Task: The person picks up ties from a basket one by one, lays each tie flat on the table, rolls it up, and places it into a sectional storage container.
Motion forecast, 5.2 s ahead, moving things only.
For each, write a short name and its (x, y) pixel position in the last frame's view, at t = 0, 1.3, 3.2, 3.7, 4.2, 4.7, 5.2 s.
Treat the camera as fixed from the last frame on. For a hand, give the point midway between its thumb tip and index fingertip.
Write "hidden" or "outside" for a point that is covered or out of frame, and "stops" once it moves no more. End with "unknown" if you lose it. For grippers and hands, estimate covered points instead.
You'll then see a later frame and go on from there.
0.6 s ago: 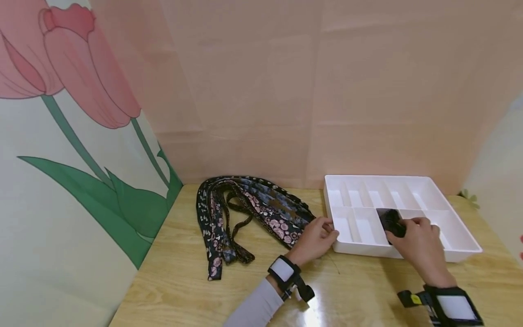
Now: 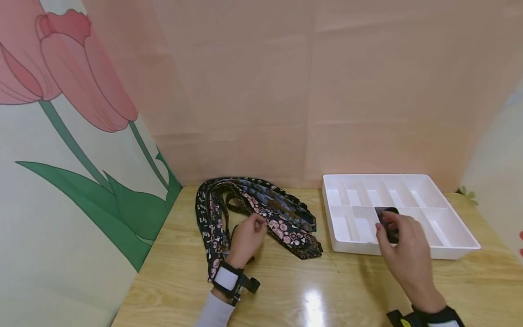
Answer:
dark brown patterned tie: (233, 195) (235, 195) (339, 269) (341, 269) (343, 270) (356, 270) (350, 271)
left hand: (280, 223) (236, 231) (222, 250) (228, 253) (220, 252) (245, 253) (240, 253)
right hand: (391, 222) (319, 236) unknown

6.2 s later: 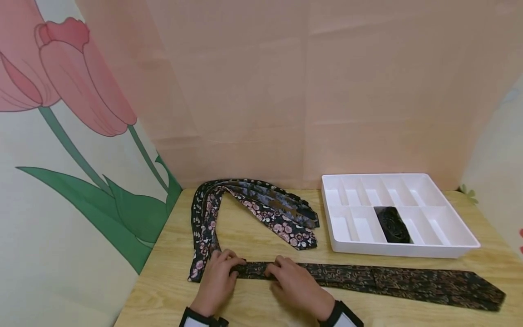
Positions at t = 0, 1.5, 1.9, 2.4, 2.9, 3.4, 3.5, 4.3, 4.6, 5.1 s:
dark brown patterned tie: (360, 278) (365, 279) (365, 279) (365, 280) (364, 281) (362, 281) (362, 281) (356, 281) (352, 281) (349, 282)
left hand: (254, 268) (267, 272) (270, 272) (278, 275) (285, 277) (288, 275) (289, 276) (294, 278) stops
right hand: (281, 281) (268, 273) (273, 274) (277, 275) (283, 278) (291, 276) (290, 277) (295, 281) stops

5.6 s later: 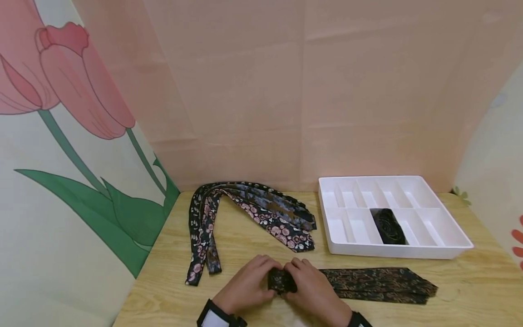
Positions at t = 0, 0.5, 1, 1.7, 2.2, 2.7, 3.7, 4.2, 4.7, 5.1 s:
dark brown patterned tie: (342, 282) (338, 282) (337, 281) (287, 281) stops
left hand: (292, 282) (294, 281) (294, 281) (297, 282) stops
right hand: (294, 284) (296, 285) (296, 283) (298, 284) (302, 284) stops

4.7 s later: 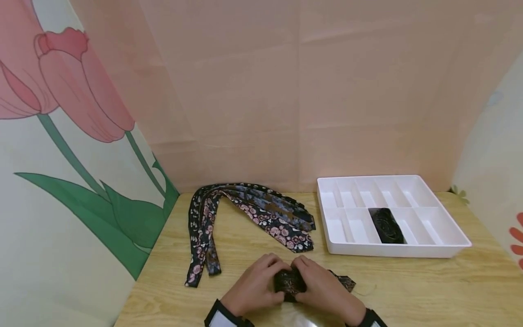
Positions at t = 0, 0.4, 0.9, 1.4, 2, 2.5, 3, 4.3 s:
right hand: (305, 283) (302, 284) (305, 286) (307, 287) (301, 288) (306, 286) (305, 285) (303, 270)

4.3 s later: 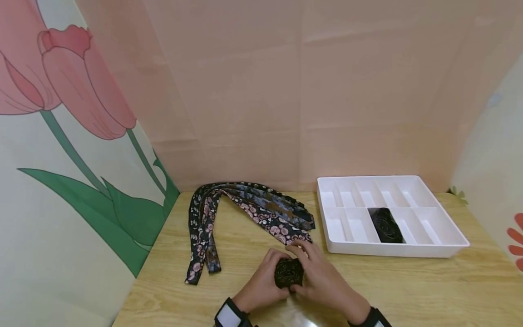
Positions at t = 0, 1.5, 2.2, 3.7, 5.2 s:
dark brown patterned tie: (288, 272) (329, 228) (362, 214) (360, 221) (362, 225)
left hand: (304, 274) (310, 235) (337, 224) (342, 228) (323, 237)
right hand: (302, 269) (341, 227) (377, 216) (376, 229) (342, 228)

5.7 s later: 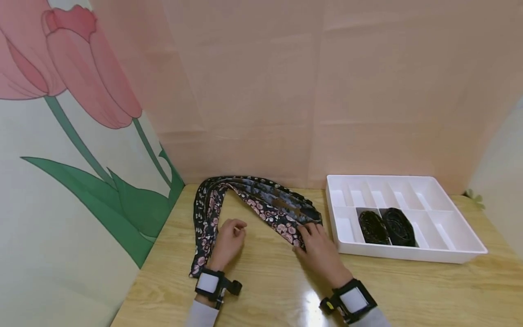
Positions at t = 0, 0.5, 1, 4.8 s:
pink floral tie: (244, 196) (243, 195) (241, 194) (364, 287)
left hand: (260, 228) (224, 240) (226, 245) (238, 264)
right hand: (309, 237) (322, 237) (314, 249) (298, 288)

